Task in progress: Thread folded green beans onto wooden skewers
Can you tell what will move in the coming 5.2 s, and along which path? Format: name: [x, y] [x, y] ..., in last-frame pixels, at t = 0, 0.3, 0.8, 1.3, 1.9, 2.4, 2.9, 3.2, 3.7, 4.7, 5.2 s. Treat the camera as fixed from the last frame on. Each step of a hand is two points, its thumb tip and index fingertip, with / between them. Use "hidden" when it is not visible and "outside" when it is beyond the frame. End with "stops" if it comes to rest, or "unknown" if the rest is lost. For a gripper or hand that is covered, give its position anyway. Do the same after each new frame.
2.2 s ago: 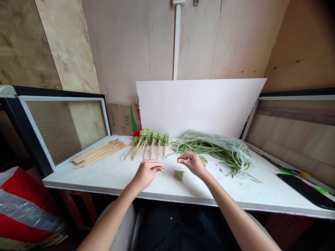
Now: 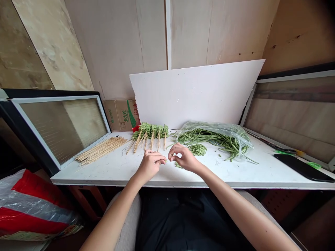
left hand: [162, 159]/[166, 163] [162, 160]/[165, 161] [166, 163]/[168, 163] [166, 163]/[168, 156] [165, 160]/[166, 158] [166, 161]/[166, 162] [164, 162]/[167, 168] [165, 161]/[168, 164] [166, 163]/[168, 164] [167, 165]/[170, 155] [164, 161]/[165, 162]
right hand: [169, 156]/[169, 159] [177, 148]/[178, 149] [177, 153]/[179, 157] [174, 149]/[173, 156] [168, 155]/[169, 158] [166, 159]/[168, 158] [167, 160]/[168, 162] [176, 152]/[176, 154] [183, 157]/[179, 157] [165, 163]/[167, 165] [167, 159]/[168, 159]

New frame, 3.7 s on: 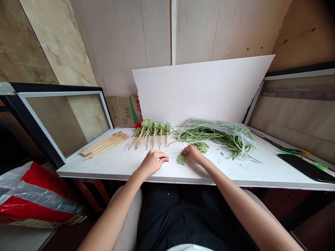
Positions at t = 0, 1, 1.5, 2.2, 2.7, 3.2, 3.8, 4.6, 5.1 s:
green bean length: [163, 160] [166, 159] [165, 157] [166, 158] [163, 160] [162, 152] [167, 153] [167, 155] [166, 158]
left hand: [168, 159]/[170, 161] [169, 161]/[172, 152] [166, 157]/[167, 159] [170, 159]/[170, 162] [171, 154]/[169, 156] [168, 151]/[165, 152] [166, 149]/[163, 149] [171, 157]/[171, 155] [170, 157]/[171, 160]
right hand: [185, 154]/[181, 154] [167, 159]/[170, 162] [169, 156]/[170, 155] [170, 155]/[170, 158] [178, 152]/[177, 153] [176, 150]/[176, 154] [171, 152]/[170, 152] [170, 153]/[172, 154] [169, 157]/[171, 158]

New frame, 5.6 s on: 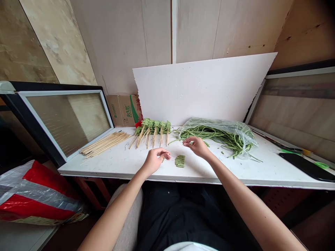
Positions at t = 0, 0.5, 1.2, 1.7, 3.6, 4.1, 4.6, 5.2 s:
green bean length: [163, 158] [166, 159] [169, 152] [170, 155] hidden hidden hidden hidden
right hand: [184, 143]/[184, 144] [195, 142]/[193, 143] [172, 151]/[172, 151] [171, 154]/[171, 156] [175, 148]/[176, 147] [173, 151]/[174, 149] [171, 154]/[172, 153] [172, 155]/[174, 155]

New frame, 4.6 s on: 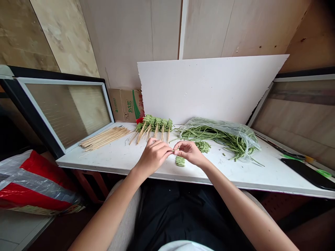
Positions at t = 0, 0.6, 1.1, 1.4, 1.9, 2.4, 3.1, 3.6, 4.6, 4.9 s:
short green bean piece: hidden hidden hidden hidden [172, 153] [175, 149] stops
left hand: [173, 152]/[172, 153] [168, 151]/[171, 156] [166, 156]/[166, 155] [169, 156]/[168, 153] [174, 152]/[170, 149] [127, 143]/[128, 141] [91, 153]/[90, 157] [93, 153]/[92, 157] [102, 149]/[101, 149] [102, 150]/[102, 150]
right hand: [174, 153]/[174, 151] [175, 153]/[176, 154] [179, 148]/[180, 149] [181, 151]/[183, 153] [171, 153]/[172, 154] [175, 149]/[176, 150] stops

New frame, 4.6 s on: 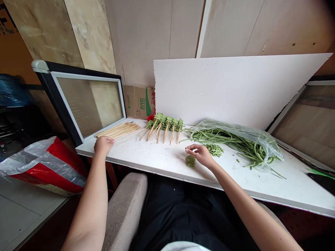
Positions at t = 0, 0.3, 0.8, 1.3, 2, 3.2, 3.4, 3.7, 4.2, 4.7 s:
short green bean piece: [186, 149] [186, 149] [186, 149] [186, 149] [209, 132] stops
wooden skewer: [121, 137] [121, 138] [121, 138] [137, 137] [173, 134] [176, 136] [176, 136] stops
right hand: [186, 150]/[187, 151] [186, 150]/[187, 151] [186, 150]/[186, 151] [186, 149]/[186, 150] [213, 132]/[207, 131] [214, 133]/[213, 138] [214, 134]/[210, 137] stops

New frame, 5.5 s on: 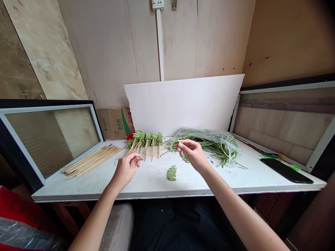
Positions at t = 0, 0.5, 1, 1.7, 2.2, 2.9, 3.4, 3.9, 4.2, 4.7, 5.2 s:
short green bean piece: [178, 144] [180, 143] [175, 148] [179, 144] [170, 152] hidden hidden hidden hidden hidden hidden
wooden skewer: [154, 154] [155, 155] [157, 157] [159, 156] [160, 159] [155, 157] [155, 157] [157, 156] [157, 156] [156, 156] [154, 155]
left hand: [139, 156]/[142, 160] [142, 159]/[143, 162] [139, 168]/[146, 168] [151, 163]/[152, 163] [148, 168]/[153, 170] [147, 161]/[148, 164] [147, 162]/[148, 165] [146, 161]/[148, 163] [145, 161]/[147, 163] [144, 161]/[147, 164] [140, 161]/[144, 163]
right hand: [179, 144]/[178, 145] [181, 143]/[181, 145] [174, 148]/[177, 151] [179, 145]/[180, 146] [169, 154]/[171, 154] [174, 162]/[171, 163] [173, 155]/[173, 155] [180, 143]/[177, 144] [179, 144]/[176, 144] [179, 145]/[176, 145] [178, 146]/[176, 147]

